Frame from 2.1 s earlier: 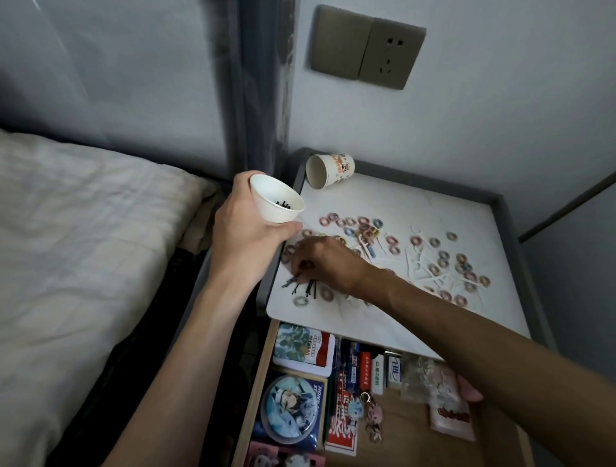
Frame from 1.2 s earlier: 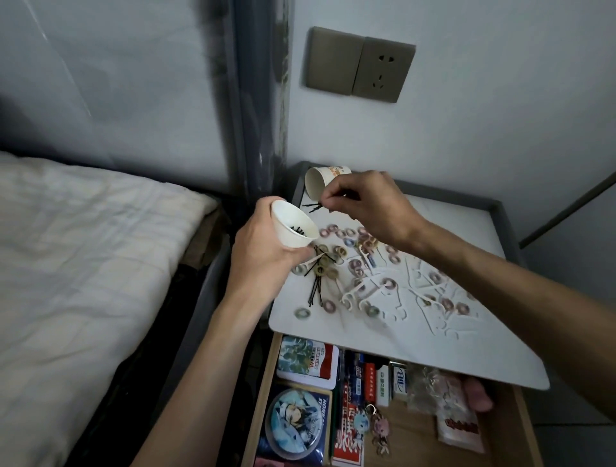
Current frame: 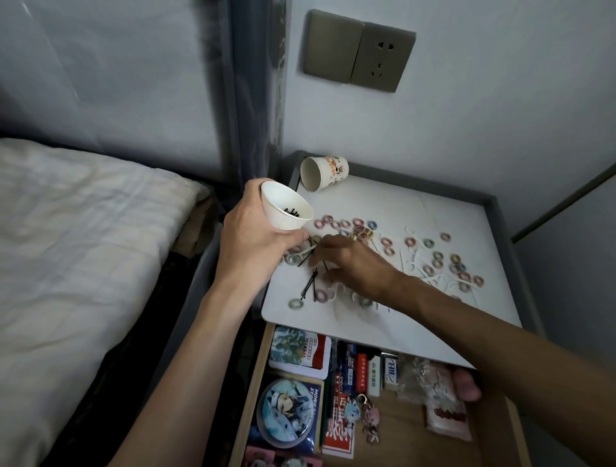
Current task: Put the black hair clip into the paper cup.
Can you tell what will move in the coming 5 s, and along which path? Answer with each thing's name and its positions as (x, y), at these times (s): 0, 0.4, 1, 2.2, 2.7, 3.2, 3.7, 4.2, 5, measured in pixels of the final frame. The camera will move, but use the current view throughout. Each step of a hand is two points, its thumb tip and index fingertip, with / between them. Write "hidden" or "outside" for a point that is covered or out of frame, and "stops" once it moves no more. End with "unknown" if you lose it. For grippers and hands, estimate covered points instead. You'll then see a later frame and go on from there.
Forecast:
bunch of black hair clips: (310, 285) (297, 280) hidden hidden hidden hidden hidden hidden hidden
bunch of black hair clips: (306, 257) (306, 257) (306, 257) (306, 257) (306, 258) (314, 251) (309, 255) (312, 256) (318, 240)
right hand: (329, 276)/(314, 269) (314, 277)/(311, 270) (292, 205)/(288, 210) (334, 264)/(331, 259) (312, 252)/(320, 248) (339, 254)/(334, 248) (333, 266)/(330, 247) (340, 255)/(328, 246) (334, 239)/(328, 236)

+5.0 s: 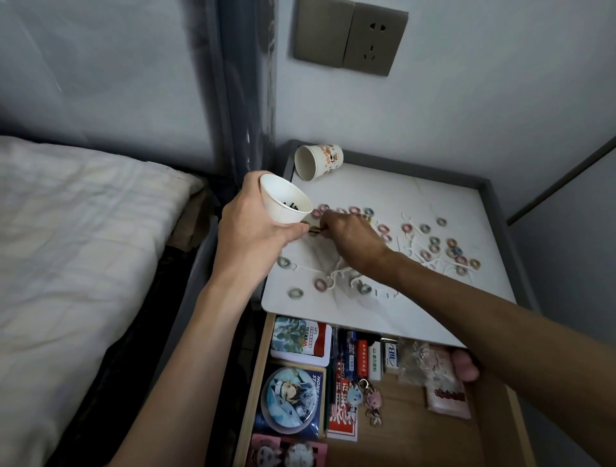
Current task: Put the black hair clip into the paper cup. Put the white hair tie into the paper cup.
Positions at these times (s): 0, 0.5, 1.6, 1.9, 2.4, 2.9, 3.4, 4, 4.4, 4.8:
paper cup with black hair clips: (285, 200) (315, 218) (488, 439) (486, 462) outside stops
paper cup with orange cartoon print: (319, 161) (319, 161) (319, 161) (319, 161) (319, 161) (319, 161) (319, 161) (322, 162) (344, 214) (349, 232)
paper cup with orange dots: hidden hidden hidden hidden hidden hidden hidden hidden (369, 208) (375, 224)
bunch of black hair clips: (316, 229) (324, 220) hidden hidden hidden hidden hidden hidden hidden hidden
left hand: (309, 227)/(276, 183) (333, 246)/(313, 196) (462, 421)/(467, 414) (468, 440)/(468, 424) (474, 454)/(476, 449) (439, 394)/(444, 379) (325, 221)/(332, 214) (288, 198)/(281, 178) (356, 243)/(344, 185) (363, 257)/(352, 210)
right hand: (332, 228)/(326, 225) (322, 218)/(311, 211) (518, 436)/(502, 425) (562, 432)/(555, 439) (551, 433)/(545, 436) (495, 417)/(480, 407) (370, 225)/(367, 216) (343, 153)/(341, 145) (366, 217)/(358, 228) (380, 230)/(377, 244)

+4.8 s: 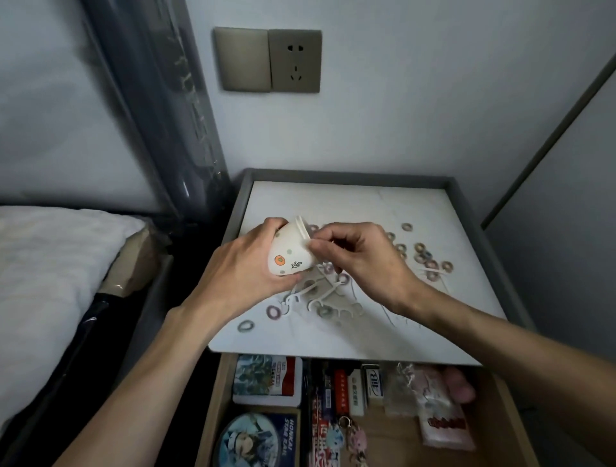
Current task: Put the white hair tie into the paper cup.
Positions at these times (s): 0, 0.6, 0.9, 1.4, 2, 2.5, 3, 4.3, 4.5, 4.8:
paper cup with orange cartoon print: (287, 250) (285, 190) (293, 191) (282, 191) stops
paper cup with orange dots: (305, 237) (365, 226) (378, 238) (354, 324) (360, 306) (364, 307) (361, 302) (365, 325) (367, 311) (357, 304)
white floss picks: hidden hidden hidden hidden (405, 311) (397, 313) (402, 318) (382, 313) hidden hidden
white floss pick: hidden hidden hidden hidden hidden hidden hidden hidden (394, 277) (429, 269)
left hand: (305, 275)/(287, 226) (294, 215)/(280, 184) (282, 225)/(274, 175) (387, 350)/(350, 256) (388, 333)/(355, 256) (394, 337)/(361, 260) (389, 331)/(357, 258) (393, 355)/(370, 268) (389, 349)/(366, 262) (380, 337)/(356, 255)
right hand: (311, 243)/(311, 258) (404, 215)/(392, 219) (415, 227)/(402, 233) (380, 317)/(373, 318) (418, 317)/(410, 292) (409, 312)/(405, 296) (420, 325)/(404, 305) (371, 323)/(361, 311) (394, 281)/(388, 270) (431, 274)/(431, 260)

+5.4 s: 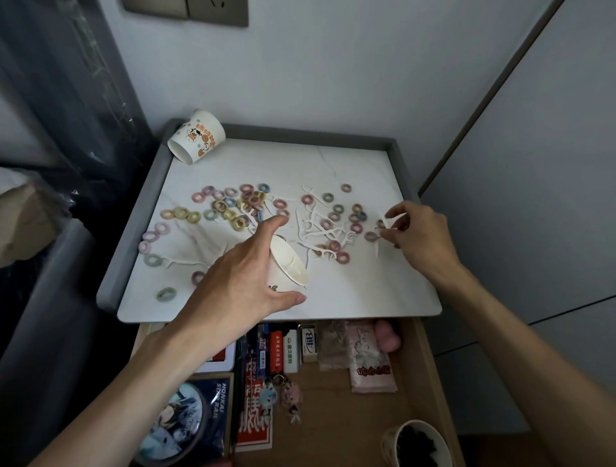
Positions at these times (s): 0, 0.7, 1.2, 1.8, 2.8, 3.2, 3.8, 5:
paper cup with orange dots: (286, 266) (285, 268) (284, 267) (285, 268) (283, 263) (281, 262) (265, 253) (262, 250)
white floss pick: (378, 243) (386, 238) (339, 240) (341, 237) hidden hidden hidden hidden
left hand: (308, 299)/(285, 216) (306, 302)/(285, 220) (305, 301)/(283, 219) (307, 303)/(284, 221) (307, 295)/(284, 212) (305, 294)/(279, 211) (289, 283)/(262, 203) (290, 281)/(262, 201)
right hand: (381, 229)/(387, 217) (405, 239)/(405, 241) (343, 240)/(343, 233) (360, 243)/(353, 234) (323, 251)/(320, 231) (324, 256)/(328, 252) (302, 267)/(324, 264) (331, 239)/(337, 234)

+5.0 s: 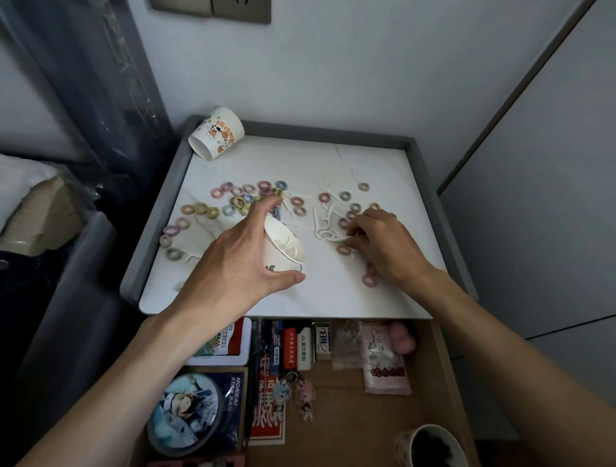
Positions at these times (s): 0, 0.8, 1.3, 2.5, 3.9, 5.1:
paper cup with orange dots: (282, 246) (292, 258) (293, 249) (275, 234) (274, 222) (268, 221)
white floss pick: (336, 238) (298, 247) hidden hidden hidden hidden
white floss pick: hidden hidden (332, 210) (304, 196) (266, 191) hidden
left hand: (309, 279)/(283, 198) (320, 285)/(295, 197) (318, 282)/(293, 198) (301, 267)/(276, 181) (304, 249)/(261, 168) (296, 250)/(256, 167)
right hand: (348, 238)/(354, 233) (297, 252)/(285, 240) (346, 233)/(376, 245) (343, 207)/(329, 200) (287, 203)/(272, 198) (355, 208)/(358, 210)

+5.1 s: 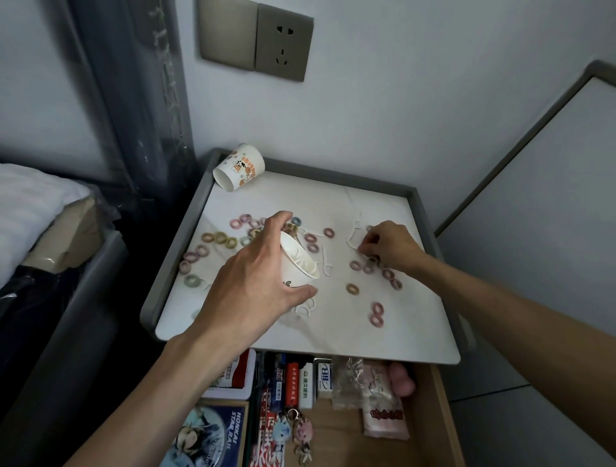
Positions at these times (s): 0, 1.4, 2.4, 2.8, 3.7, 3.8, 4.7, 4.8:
paper cup with orange dots: (297, 261) (294, 254) (286, 251) (283, 252) (275, 250) (273, 250) (264, 243) (262, 239)
white floss pick: (354, 237) (348, 250) (318, 271) (316, 271) (313, 272) (318, 269) hidden hidden
left hand: (321, 289)/(291, 211) (317, 282)/(287, 206) (310, 278)/(280, 203) (307, 280)/(277, 204) (298, 278)/(269, 203) (298, 279)/(267, 203) (294, 268)/(253, 189) (293, 264)/(250, 188)
right hand: (362, 249)/(365, 251) (352, 245)/(349, 241) (331, 261)/(321, 255) (335, 263)/(332, 262) (329, 267)/(328, 264) (337, 269)/(334, 263) (309, 240)/(306, 229) (313, 251)/(310, 242)

